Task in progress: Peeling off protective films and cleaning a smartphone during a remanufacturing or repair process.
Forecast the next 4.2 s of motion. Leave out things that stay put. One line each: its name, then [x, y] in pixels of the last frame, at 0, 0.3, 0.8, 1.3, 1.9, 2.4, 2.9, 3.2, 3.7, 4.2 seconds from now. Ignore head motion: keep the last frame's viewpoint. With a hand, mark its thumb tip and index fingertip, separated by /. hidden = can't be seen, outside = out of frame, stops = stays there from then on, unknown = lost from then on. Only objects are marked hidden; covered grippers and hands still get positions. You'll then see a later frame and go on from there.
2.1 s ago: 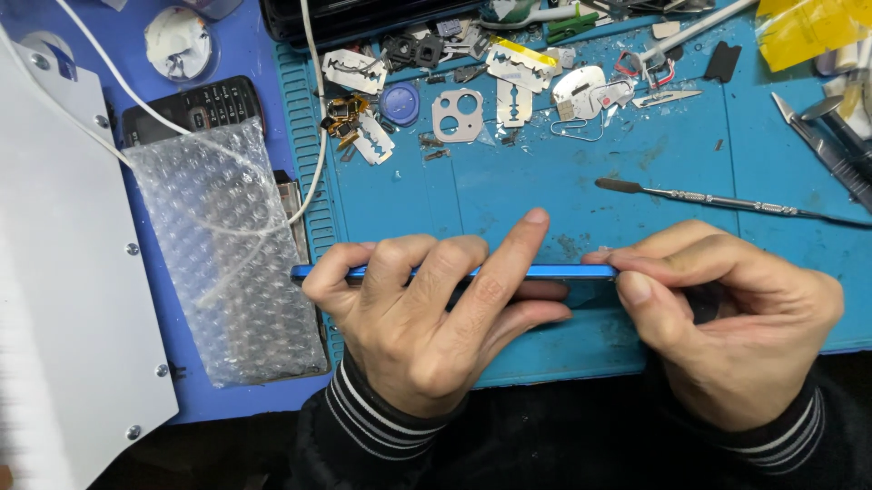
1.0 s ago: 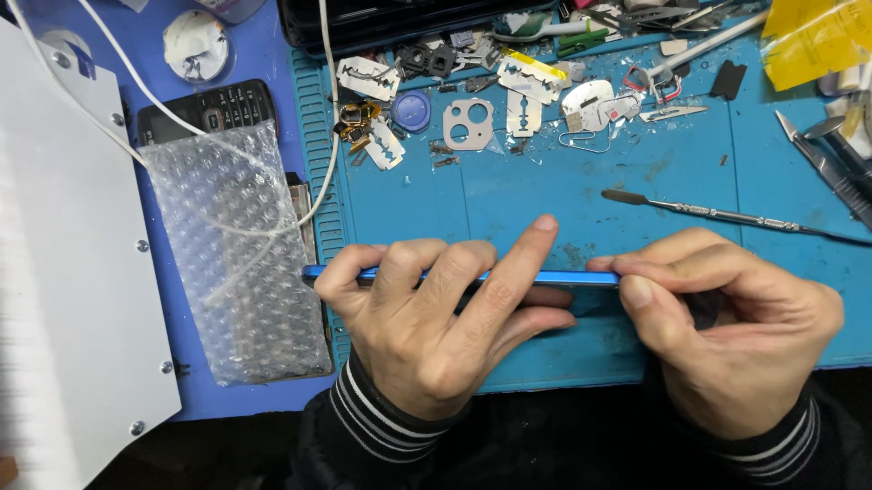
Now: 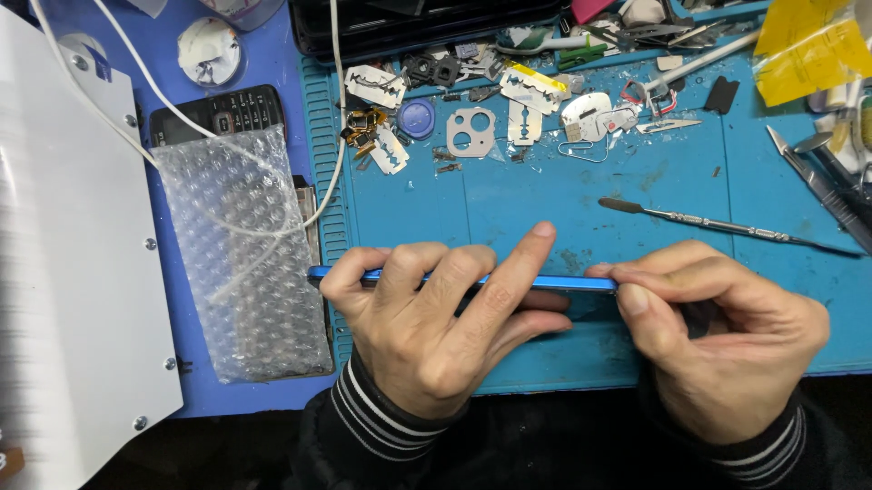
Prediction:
right hand: [620, 301]/[641, 304] [618, 305]/[638, 308] [617, 300]/[642, 301] [617, 297]/[641, 301] [613, 296]/[635, 293] [614, 293]/[629, 278] [615, 300]/[636, 297] [612, 294]/[632, 294] [616, 283]/[634, 281] [622, 286]/[639, 288]

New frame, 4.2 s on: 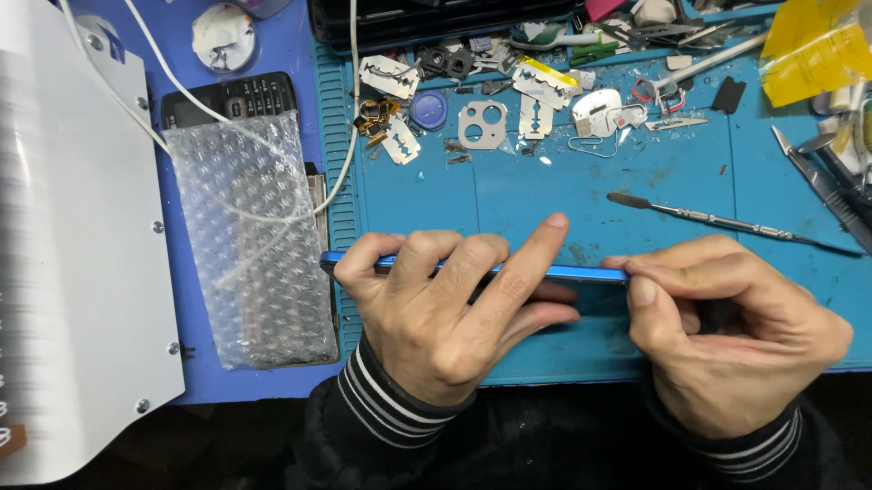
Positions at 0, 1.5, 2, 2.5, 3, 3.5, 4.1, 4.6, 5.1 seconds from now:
left hand: [586, 297]/[558, 218] [597, 288]/[575, 207] [601, 314]/[570, 220] [591, 317]/[562, 230] stops
right hand: [633, 278]/[650, 280] [641, 284]/[665, 288] [634, 271]/[642, 282] [631, 275]/[636, 279] [617, 273]/[624, 278] [634, 272]/[644, 278] [636, 263]/[642, 267] [627, 272]/[631, 267] [630, 265]/[634, 263]

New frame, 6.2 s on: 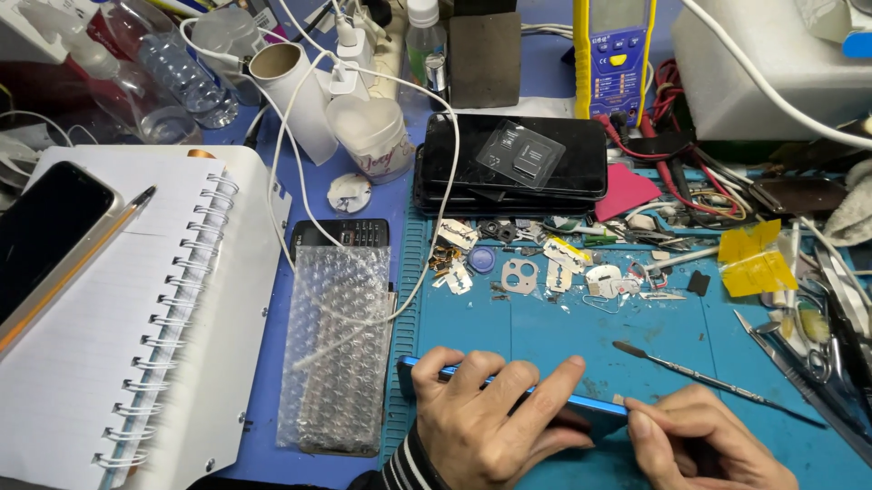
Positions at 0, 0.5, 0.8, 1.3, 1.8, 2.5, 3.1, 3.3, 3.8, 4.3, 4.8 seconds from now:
right hand: [634, 421]/[637, 411] [637, 425]/[638, 416] [638, 428]/[642, 419] [633, 424]/[635, 413] [633, 422]/[636, 413] [638, 434]/[640, 426] [634, 428]/[636, 419] [639, 430]/[642, 424] [638, 434]/[639, 421] [630, 433]/[630, 430] [635, 434]/[622, 420]

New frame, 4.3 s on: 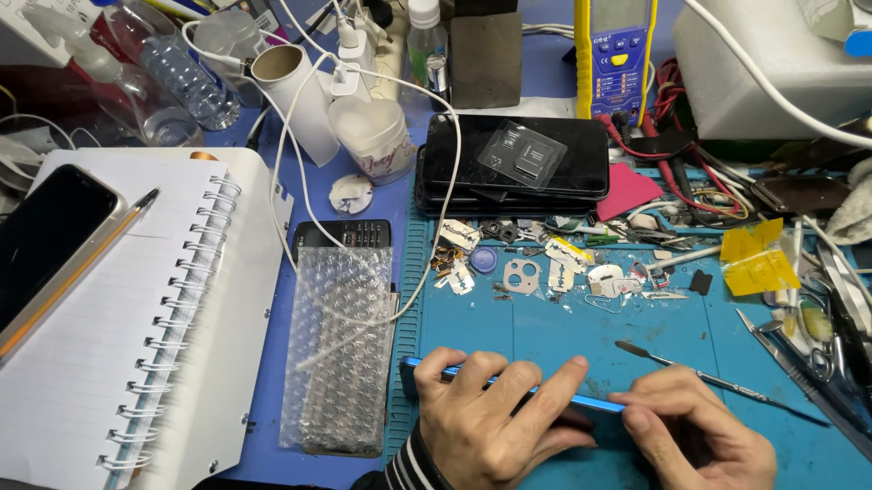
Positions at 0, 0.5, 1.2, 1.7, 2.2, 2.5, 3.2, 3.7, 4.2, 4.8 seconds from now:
small SIM card: [613, 390] [613, 390] [613, 390] [613, 390] [613, 390] [613, 390] [613, 390] [613, 390] [613, 390] [618, 408]
left hand: [597, 426]/[580, 360] [590, 415]/[567, 356] [595, 418]/[572, 357] [599, 417]/[574, 355] [596, 417]/[572, 357] [595, 419]/[571, 359] [596, 423]/[574, 362] [602, 419]/[572, 346] [600, 409]/[547, 336] [595, 400]/[551, 339]
right hand: [626, 418]/[625, 415] [629, 419]/[617, 405] [634, 424]/[641, 401] [639, 432]/[650, 416] [632, 426]/[648, 411] [630, 423]/[645, 410] [638, 429]/[648, 410] [675, 476]/[697, 442] [692, 408]/[708, 398] [638, 426]/[644, 402]

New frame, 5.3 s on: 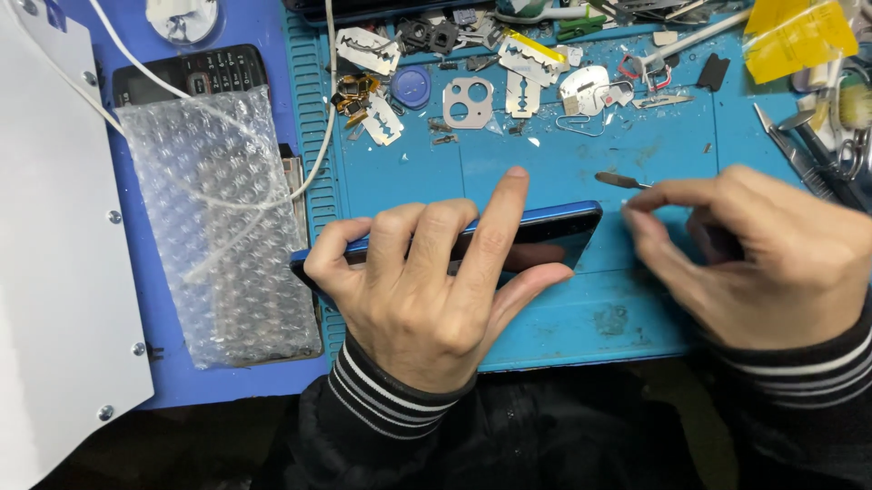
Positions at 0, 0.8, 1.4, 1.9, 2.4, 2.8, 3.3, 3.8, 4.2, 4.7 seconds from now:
blue smartphone: [447, 248] [447, 273] [452, 266] [455, 251] [445, 257] stops
small SIM card: [627, 206] [580, 155] [550, 122] stops
thin dark pry tool: hidden hidden hidden [696, 236] [626, 231] [595, 243] [623, 244] [620, 245] [622, 244] [616, 250]
left hand: [576, 249]/[514, 172] [527, 238]/[516, 211] [549, 249]/[523, 206] [578, 257]/[526, 179] [572, 237]/[503, 179] [574, 237]/[505, 188] [578, 243]/[503, 189] [573, 240]/[504, 187] stops
right hand: [637, 212]/[650, 193] [598, 117]/[590, 91] [683, 141]/[721, 55] [670, 230]/[736, 216] [623, 225]/[665, 220] [591, 263]/[625, 249] [597, 259]/[643, 238] [602, 262]/[644, 233] [603, 256]/[653, 240] [593, 272]/[598, 276]

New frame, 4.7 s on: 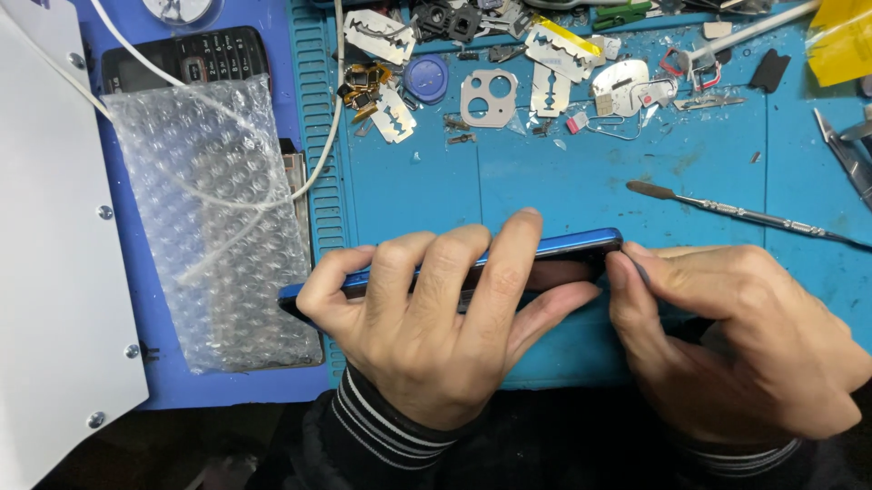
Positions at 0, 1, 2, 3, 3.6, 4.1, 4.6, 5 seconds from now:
left hand: [591, 260]/[524, 209] [596, 273]/[526, 224] stops
right hand: [612, 292]/[617, 296] [622, 286]/[613, 293] [615, 284]/[613, 294] [621, 281]/[619, 295] [614, 273]/[612, 279] [625, 267]/[623, 287] [636, 263]/[628, 257] [627, 266]/[622, 271]

